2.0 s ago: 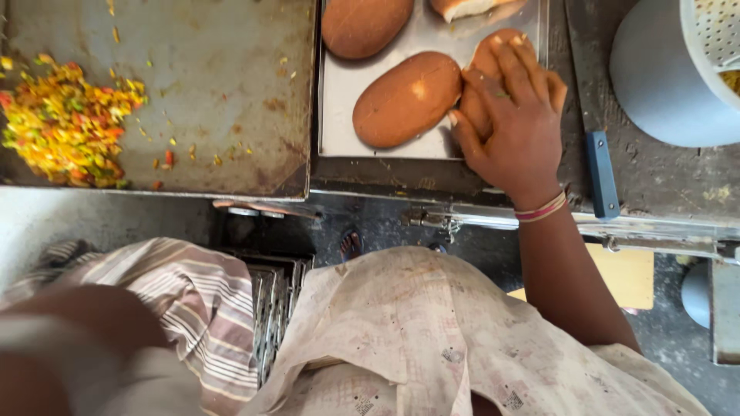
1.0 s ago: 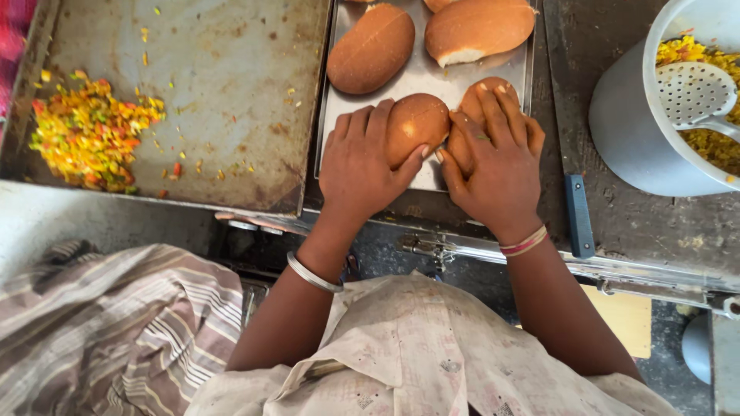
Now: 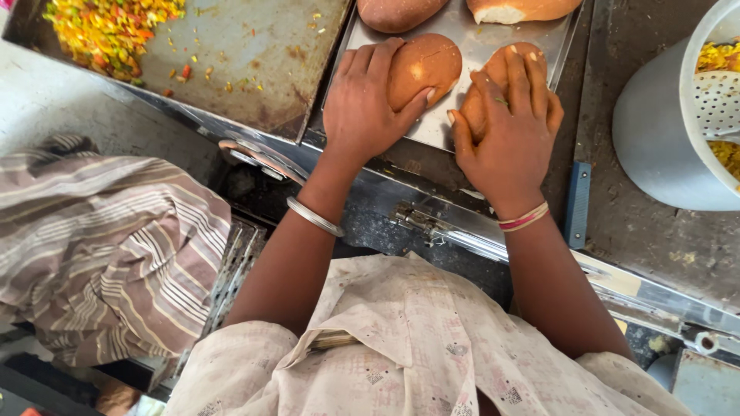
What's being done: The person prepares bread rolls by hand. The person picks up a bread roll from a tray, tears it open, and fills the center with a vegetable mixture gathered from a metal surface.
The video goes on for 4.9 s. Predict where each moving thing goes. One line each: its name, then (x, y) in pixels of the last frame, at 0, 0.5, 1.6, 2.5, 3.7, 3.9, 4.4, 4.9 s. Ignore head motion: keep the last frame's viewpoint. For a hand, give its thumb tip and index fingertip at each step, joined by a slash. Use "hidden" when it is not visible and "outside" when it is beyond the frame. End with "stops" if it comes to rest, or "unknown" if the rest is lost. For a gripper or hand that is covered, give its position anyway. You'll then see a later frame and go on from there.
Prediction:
oval bread roll with a pale spot: (414, 73) (434, 101) (251, 37) (197, 60) (21, 48) (19, 33) (16, 6) outside
chopped yellow vegetable mixture: (106, 28) (106, 28) (106, 28) (106, 28) (106, 28) (126, 3) (157, 12) outside
left hand: (428, 93)/(400, 40) (407, 134)/(374, 42) (233, 64)/(215, 13) (133, 47)/(172, 19) outside outside outside outside
right hand: (453, 113)/(476, 74) (452, 138)/(494, 92) (239, 103)/(254, 7) (187, 74)/outside (81, 8)/outside (97, 52)/(66, 15) (162, 59)/(129, 37) outside

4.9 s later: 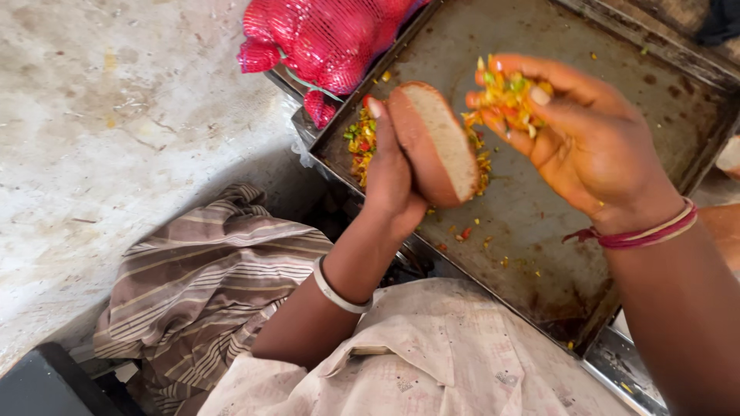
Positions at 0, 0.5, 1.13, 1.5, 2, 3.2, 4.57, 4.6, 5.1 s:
oval bread roll with a pale spot: (432, 143) (455, 150) (352, 117) (385, 128) (425, 132) (396, 128) (456, 151) (454, 149) (448, 158)
chopped yellow vegetable mixture: (506, 98) (475, 108) (447, 144) (457, 156) (506, 143) (448, 195) (388, 148) stops
left hand: (369, 108)/(431, 100) (394, 111)/(449, 102) (277, 104)/(327, 72) (311, 108)/(361, 79) (357, 103)/(409, 85) (328, 107)/(375, 86) (402, 114)/(451, 106) (397, 113)/(449, 106) (402, 112)/(459, 108)
right hand: (535, 104)/(500, 70) (499, 104)/(490, 63) (400, 197)/(387, 166) (470, 210)/(450, 183) (528, 131)/(502, 117) (476, 205)/(469, 171) (549, 121)/(545, 94) (552, 114)/(555, 90) (475, 196)/(467, 127)

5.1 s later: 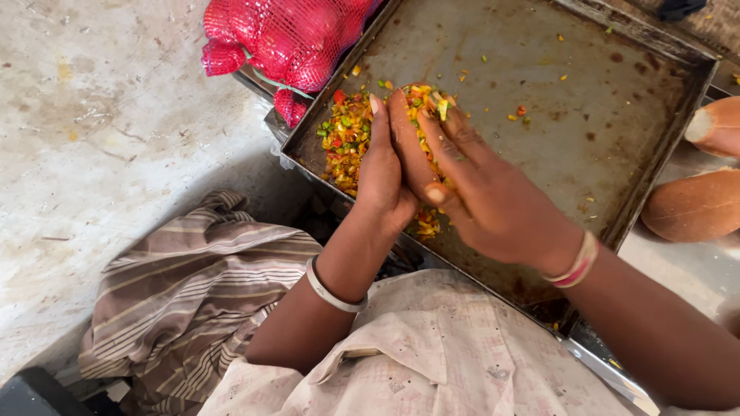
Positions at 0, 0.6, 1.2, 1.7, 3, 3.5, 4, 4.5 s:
oval bread roll with a pale spot: (421, 146) (438, 153) (437, 157) (403, 140) (423, 159) (449, 166) (494, 164) (690, 251)
left hand: (371, 102)/(428, 94) (385, 115)/(421, 99) (384, 114)/(426, 102) (347, 112)/(389, 91) (379, 127)/(428, 113) (397, 129)/(439, 118) (439, 143)/(479, 124) (547, 197)/(587, 169)
right hand: (446, 181)/(432, 112) (484, 159)/(469, 119) (485, 94)/(449, 76) (477, 163)/(460, 127) (437, 178)/(424, 133) (525, 131)/(504, 95) (545, 209)/(600, 131) (663, 291)/outside

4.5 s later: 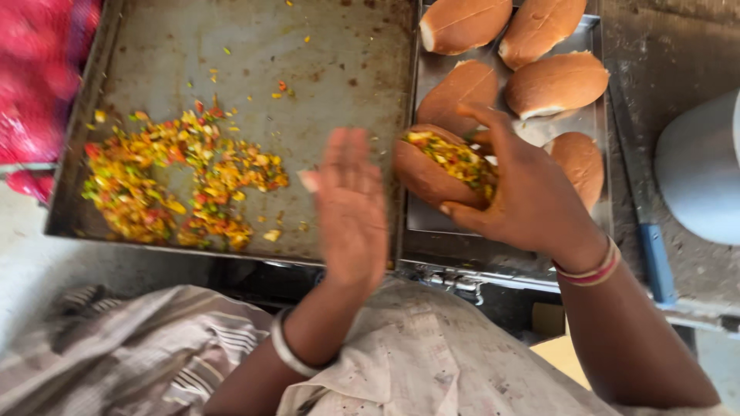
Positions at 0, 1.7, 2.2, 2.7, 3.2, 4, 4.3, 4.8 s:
oval bread roll with a pale spot: (446, 169) (431, 187) stops
oval bread roll: (573, 171) (482, 151) (188, 208) (159, 214) (166, 218) (83, 233) (64, 252) (88, 233)
chopped yellow vegetable mixture: (173, 179) (173, 179) (173, 179) (173, 179) (173, 179) (170, 163) (207, 200) (210, 199)
left hand: (305, 179)/(347, 131) (277, 213)/(287, 179) (205, 218)/(194, 189) (166, 210)/(171, 179) (145, 207)/(185, 176) (12, 250)/(49, 205) outside/(26, 226) (24, 249)/(51, 204)
right hand: (446, 213)/(466, 105) (479, 204)/(564, 131) (243, 259)/(214, 186) (210, 244)/(174, 194) (214, 228)/(189, 173) (177, 226)/(143, 165) (112, 181)/(81, 165) (216, 251)/(165, 219)

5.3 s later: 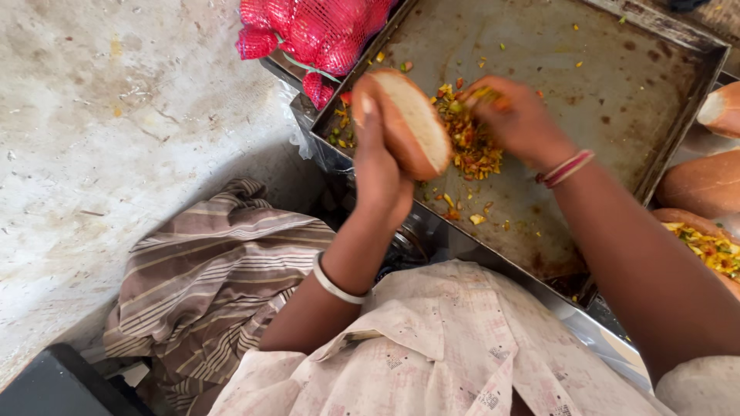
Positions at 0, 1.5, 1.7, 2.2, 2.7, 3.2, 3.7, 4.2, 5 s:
oval bread roll: (401, 125) (417, 133) (416, 136) (433, 146) (417, 141) (338, 124) (399, 132) (423, 124) (416, 124)
chopped yellow vegetable mixture: (469, 129) (481, 150) (481, 150) (481, 150) (447, 143) (429, 140) (464, 163) (474, 169) (477, 178)
left hand: (363, 108)/(380, 92) (384, 109)/(415, 92) (395, 112)/(419, 94) (409, 125)/(433, 108) (392, 120)/(417, 99) (296, 122)/(324, 89) (360, 120)/(383, 96) (392, 114)/(408, 95) (382, 117)/(404, 93)
right hand: (466, 116)/(463, 102) (497, 94)/(476, 85) (440, 130)/(424, 85) (467, 87)/(451, 61) (427, 120)/(417, 81) (443, 176)/(450, 124) (486, 191)/(464, 171) (465, 141)/(453, 121) (511, 150)/(485, 122)

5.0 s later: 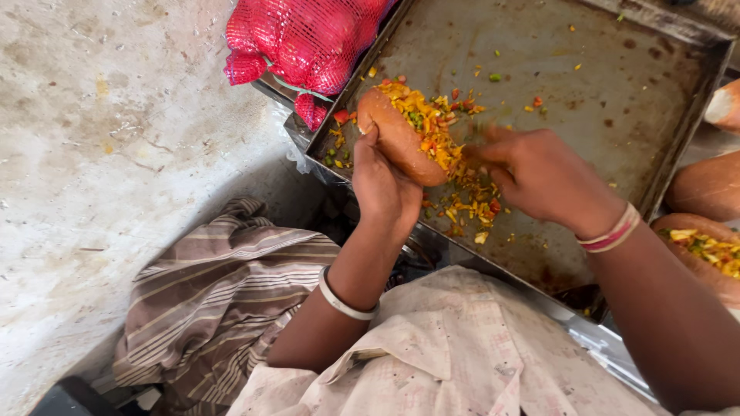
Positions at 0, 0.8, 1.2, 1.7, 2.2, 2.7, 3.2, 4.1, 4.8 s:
oval bread roll: (404, 136) (406, 140) (427, 143) (527, 158) outside outside (719, 183) (720, 200) (720, 200)
darker oval bread roll: (706, 190) (706, 190) (706, 190) (706, 190) (706, 190) outside (686, 94) outside outside
oval bread roll with a white tip: (725, 106) (725, 106) (725, 106) (725, 106) (725, 106) (725, 106) (725, 106) (725, 106) outside
chopped yellow vegetable mixture: (469, 185) (412, 156) stops
left hand: (369, 132)/(390, 106) (380, 139)/(399, 116) (386, 138)/(412, 110) (471, 145)/(531, 118) (722, 225)/(728, 176) outside (671, 139)/(701, 21) outside outside
right hand: (498, 158)/(469, 132) (431, 200)/(430, 128) (514, 175)/(487, 155) (517, 198)/(603, 112) outside outside outside outside outside

